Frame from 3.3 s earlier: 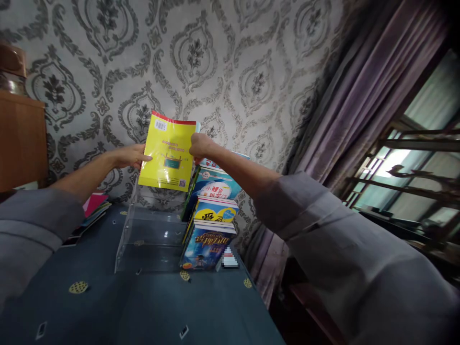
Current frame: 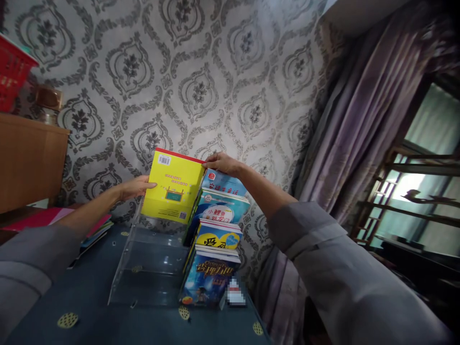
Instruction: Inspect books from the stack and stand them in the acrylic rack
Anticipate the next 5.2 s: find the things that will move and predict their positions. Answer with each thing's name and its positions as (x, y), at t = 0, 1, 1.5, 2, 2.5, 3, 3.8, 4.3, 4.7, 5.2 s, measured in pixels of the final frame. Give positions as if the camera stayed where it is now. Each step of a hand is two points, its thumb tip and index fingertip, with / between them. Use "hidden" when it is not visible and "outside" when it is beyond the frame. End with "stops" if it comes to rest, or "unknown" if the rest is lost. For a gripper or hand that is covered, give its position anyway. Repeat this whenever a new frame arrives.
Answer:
pink picture puzzle book: (50, 218) (50, 218) (63, 222) (59, 236) outside outside outside stops
left hand: (161, 187)/(166, 185) (138, 182)/(138, 182) (93, 238)/(83, 237) (58, 266)/(72, 253) outside outside outside outside/(159, 341) outside/(169, 337) outside/(169, 336)
right hand: (198, 166)/(205, 169) (204, 162)/(199, 160) outside outside outside outside outside outside outside/(162, 339) outside/(164, 331)

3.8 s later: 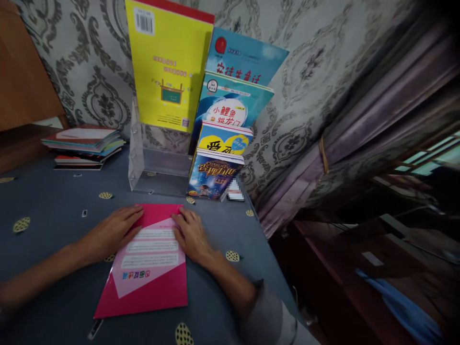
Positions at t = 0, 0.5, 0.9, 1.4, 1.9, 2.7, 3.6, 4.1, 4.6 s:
left hand: (141, 227)/(145, 213) (162, 219)/(174, 211) (166, 217)/(180, 210) (166, 217)/(181, 209) (167, 217)/(180, 210) (153, 309)/(183, 251) (152, 265)/(173, 224) (158, 243)/(175, 229) (140, 235)/(156, 228)
right hand: (174, 228)/(170, 216) (175, 228)/(170, 216) (176, 226)/(175, 210) (178, 221)/(176, 206) (182, 219)/(176, 208) (179, 220)/(174, 209) (171, 210)/(167, 200) (171, 209)/(167, 199) (166, 215)/(167, 200)

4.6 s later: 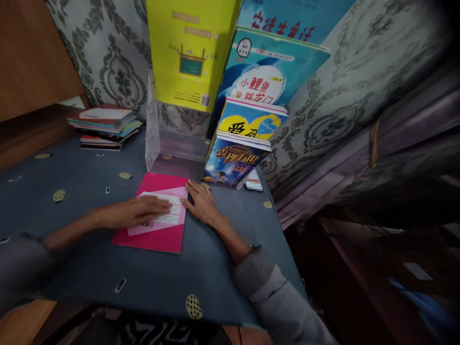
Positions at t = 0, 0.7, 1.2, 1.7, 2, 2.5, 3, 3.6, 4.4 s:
left hand: (156, 216)/(170, 210) (148, 189)/(161, 188) (148, 190)/(161, 187) (148, 190)/(159, 183) (149, 189)/(156, 181) (148, 190)/(156, 182) (158, 187)/(168, 183) (175, 189)/(190, 185) (167, 231)/(186, 232)
right hand: (180, 198)/(182, 184) (116, 243)/(117, 223) (148, 250)/(147, 225) (155, 252)/(156, 224) (156, 255)/(157, 224) (156, 260)/(156, 227) (157, 260)/(156, 233) (161, 253)/(157, 233) (165, 252)/(168, 216)

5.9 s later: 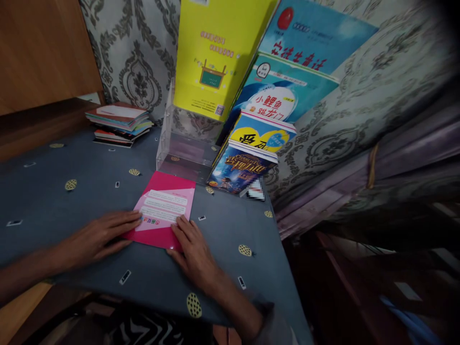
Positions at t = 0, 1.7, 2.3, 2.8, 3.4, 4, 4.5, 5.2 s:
pink picture puzzle book: (162, 209) (174, 238) (194, 185) (195, 185) (193, 183) (192, 182) (193, 182) (198, 192)
left hand: (127, 240)/(144, 224) (130, 243)/(143, 227) (174, 178)/(171, 188) (178, 189)/(178, 187) (180, 194)/(178, 184) (181, 196)/(178, 184) (181, 197)/(179, 184) (178, 194)/(180, 187)
right hand: (168, 250)/(169, 226) (201, 277)/(190, 255) (205, 209)/(203, 200) (206, 207)/(203, 199) (203, 208)/(197, 198) (203, 208)/(197, 199) (201, 209)/(195, 202) (207, 212)/(204, 203)

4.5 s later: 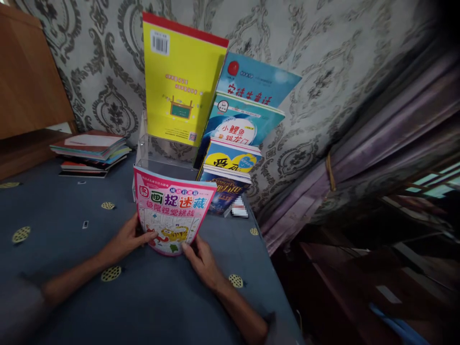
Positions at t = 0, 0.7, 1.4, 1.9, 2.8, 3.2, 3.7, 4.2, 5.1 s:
pink picture puzzle book: (170, 214) (177, 224) (165, 210) (163, 38) (173, 67) (180, 76) (176, 91) (176, 95) (174, 96)
left hand: (158, 233)/(156, 216) (154, 230)/(158, 220) (140, 209)/(148, 199) (132, 58)/(133, 48) (155, 80)/(154, 68) (159, 84)/(159, 74) (159, 93)/(159, 83) (162, 94)/(151, 74) (155, 91)/(159, 82)
right hand: (180, 244)/(176, 235) (188, 246)/(186, 232) (188, 214)/(184, 200) (208, 72)/(200, 55) (210, 68)/(203, 46) (217, 58)/(216, 32) (215, 47)/(205, 42) (213, 52)/(203, 53) (206, 53)/(192, 53)

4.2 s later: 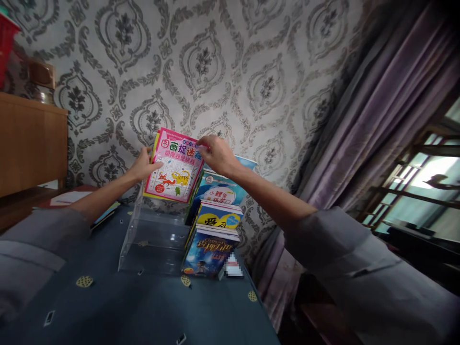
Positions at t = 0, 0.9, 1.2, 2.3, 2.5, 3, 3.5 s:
left hand: (162, 164)/(154, 150) (157, 165)/(160, 157) stops
right hand: (202, 149)/(195, 146) (197, 147)/(187, 145) (195, 148)/(192, 136) (203, 148)/(201, 148) stops

